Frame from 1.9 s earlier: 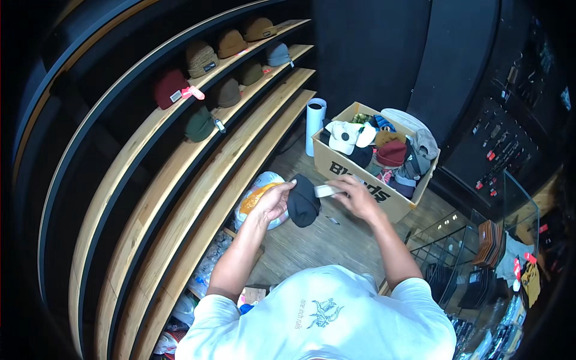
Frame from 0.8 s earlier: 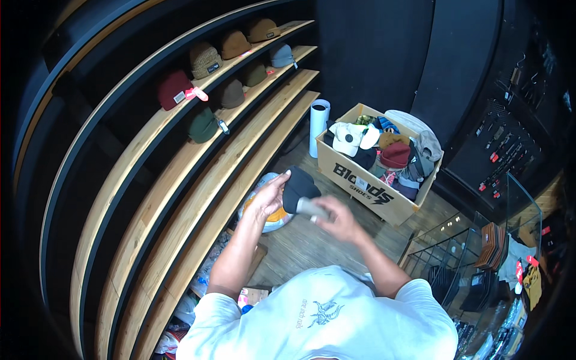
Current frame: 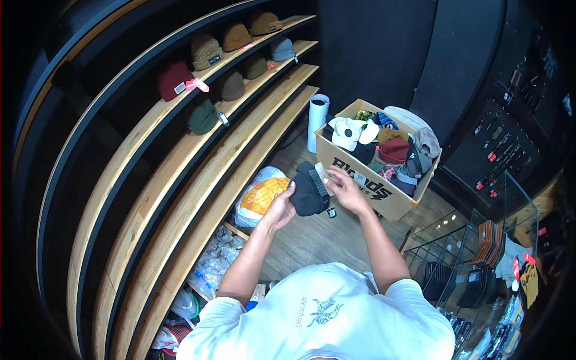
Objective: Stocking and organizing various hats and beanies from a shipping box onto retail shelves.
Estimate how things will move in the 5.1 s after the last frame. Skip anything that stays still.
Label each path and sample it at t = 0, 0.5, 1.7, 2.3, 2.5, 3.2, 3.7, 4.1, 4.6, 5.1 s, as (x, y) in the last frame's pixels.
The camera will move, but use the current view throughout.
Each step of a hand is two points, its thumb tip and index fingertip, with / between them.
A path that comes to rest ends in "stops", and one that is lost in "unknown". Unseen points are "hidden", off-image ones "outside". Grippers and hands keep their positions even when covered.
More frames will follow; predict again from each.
black beanie: (308, 190) (303, 199) (302, 207) (298, 209) (295, 216) (290, 194) (291, 193) (282, 196) (280, 197) (274, 181)
small white brush with dark bristles: (320, 179) (311, 184) (305, 176) (305, 177) (297, 189) (306, 188) (308, 173) (301, 175) (279, 207) (287, 186)
left hand: (292, 184)/(305, 182) (291, 186)/(307, 186) (298, 195)/(305, 193) (297, 198)/(304, 191) (295, 199)/(302, 191) (282, 177)/(293, 171) (263, 192)/(291, 186) (268, 188)/(281, 185) (262, 186)/(275, 185) (262, 169)/(272, 170)
right hand: (325, 180)/(327, 170) (312, 192)/(317, 180) (311, 188)/(312, 173) (313, 185)/(314, 171) (307, 193)/(307, 177) (313, 186)/(307, 182) (317, 172)/(305, 170) (300, 184)/(307, 170) (280, 211)/(283, 200) (293, 180)/(284, 183)

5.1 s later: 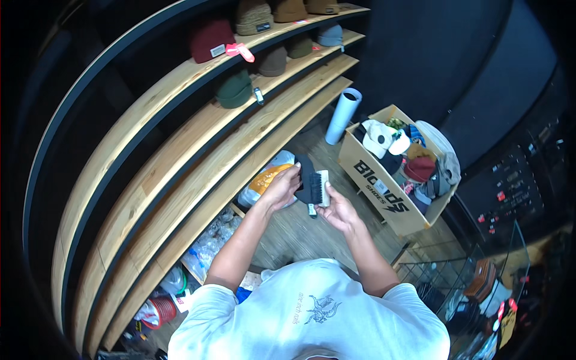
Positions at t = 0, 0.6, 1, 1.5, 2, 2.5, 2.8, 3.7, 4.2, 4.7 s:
black beanie: (306, 179) (331, 179) (351, 185) (349, 186) (277, 208) (206, 255) (188, 273) (221, 277) (207, 272) (208, 270)
small white brush with dark bristles: (320, 188) (355, 181) (376, 193) (367, 203) (322, 204) (240, 238) (239, 272) (238, 278) stops
left hand: (296, 164)/(304, 166) (315, 194)/(327, 195) (329, 182)/(333, 182) (336, 181)/(345, 175) (257, 210)/(269, 201) (190, 261)/(197, 253) (183, 280)/(186, 276) (214, 284)/(221, 279) (199, 280)/(205, 273) (199, 279)/(205, 272)
right hand: (328, 184)/(317, 184) (362, 178)/(349, 175) (382, 191)/(373, 189) (372, 200)/(361, 201) (326, 201)/(323, 200) (245, 242)/(243, 231) (244, 276)/(244, 266) (231, 288)/(228, 271) (229, 259)/(230, 256) (222, 247)/(215, 237)

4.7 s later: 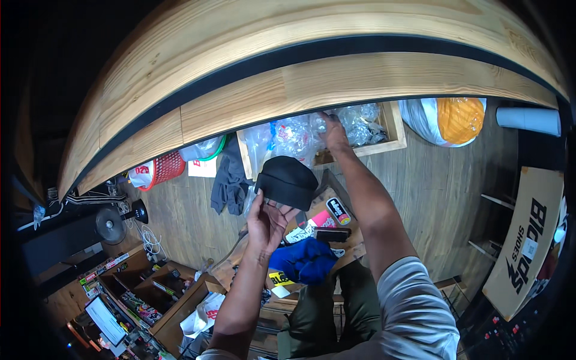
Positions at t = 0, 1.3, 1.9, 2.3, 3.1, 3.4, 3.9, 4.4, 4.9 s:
black beanie: (287, 182) (263, 186) (269, 177) (260, 185) (296, 159) (303, 152) (305, 153) (368, 174) hidden
crumpled clear plastic wad: hidden hidden hidden (341, 125) (341, 125) (341, 125) (344, 130) (403, 285) hidden
left hand: (256, 192)/(275, 180) (232, 200)/(250, 186) (243, 189)/(259, 176) (236, 197)/(252, 184) (269, 168)/(287, 157) (278, 159)/(296, 148) (278, 160)/(297, 150) (342, 188)/(362, 174) (490, 356)/(517, 311)
right hand: (317, 134)/(318, 111) (316, 146)/(314, 124) (335, 137)/(332, 121) (280, 140)/(289, 118) (371, 141)/(369, 138) (352, 146)/(360, 125) (336, 139)/(348, 124) (383, 261)/(392, 237) (478, 314)/(500, 281)

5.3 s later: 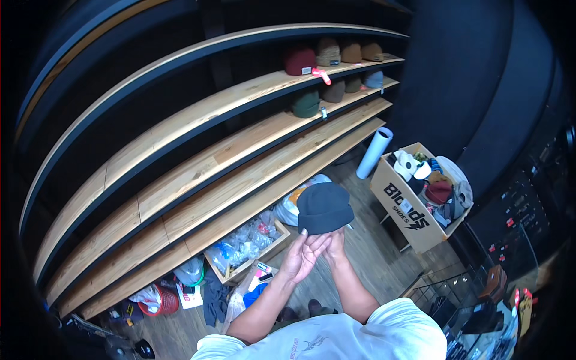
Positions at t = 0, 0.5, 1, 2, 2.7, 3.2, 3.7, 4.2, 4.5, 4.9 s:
black beanie: (324, 208) (340, 231) (350, 240) (389, 207) (378, 169) (397, 153) (407, 153) (415, 164) (423, 162) (412, 151)
crumpled clear plastic wad: (315, 253) (331, 281) (357, 288) (414, 228) (397, 183) (410, 168) (426, 168) (428, 183) (444, 178) (427, 169)
left hand: (305, 232)/(321, 227) (332, 251)/(325, 198) (340, 227)/(333, 180) (374, 203)/(382, 197) (358, 163)/(373, 163) (389, 172)/(382, 132) (398, 175)/(394, 138) (404, 183)/(410, 163) (409, 188)/(420, 163) (393, 169)/(409, 148)
right hand: (330, 221)/(330, 211) (341, 238)/(340, 215) (337, 255)/(353, 232) (394, 231)/(400, 203) (389, 193)/(414, 166) (406, 179)/(417, 162) (417, 188)/(425, 159) (421, 178)/(432, 164) (423, 169)/(436, 163) (413, 182)/(436, 150)

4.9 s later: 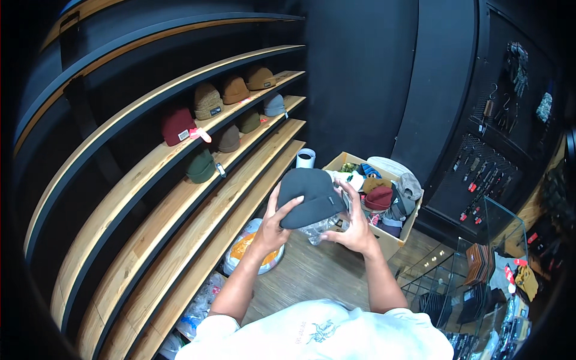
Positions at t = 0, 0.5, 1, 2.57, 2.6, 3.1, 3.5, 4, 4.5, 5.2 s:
black beanie: (309, 197) (317, 198) (331, 200) (310, 199) (310, 201) (312, 232) (322, 259) (334, 273) (317, 252) (288, 191)
crumpled clear plastic wad: (320, 229) (304, 233) hidden (288, 220) (288, 222) hidden hidden hidden hidden hidden
left hand: (295, 222)/(302, 197) (298, 239)/(293, 191) (314, 219)/(319, 205) (277, 215)/(294, 213) (274, 213)/(293, 212) (282, 230)/(294, 226) (296, 245)/(299, 242) (312, 257)/(317, 245) (319, 244)/(319, 230) (258, 199)/(269, 194)
right hand: (320, 234)/(341, 184) (327, 224)/(337, 198) (335, 211)/(346, 200) (315, 217)/(330, 200) (313, 219)/(327, 204) (338, 225)/(335, 217) (340, 245)/(338, 238) (359, 250)/(348, 244) (347, 236)/(335, 234) (314, 204)/(308, 197)

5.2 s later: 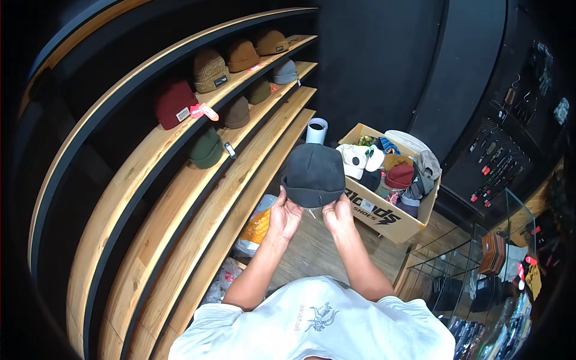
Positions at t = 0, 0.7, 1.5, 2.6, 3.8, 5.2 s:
black beanie: (313, 175) (318, 169) (328, 170) (334, 177) (313, 186) (209, 188)
left hand: (280, 187)/(291, 180) (296, 187)/(305, 177) (305, 188)/(313, 186) (315, 171)/(322, 167) (319, 192)/(292, 162) (192, 205)/(195, 196)
right hand: (340, 189)/(334, 181) (345, 187)/(338, 181) (362, 171)/(348, 168) (354, 194)/(358, 186) (333, 189)/(313, 183) (229, 178)/(222, 185)

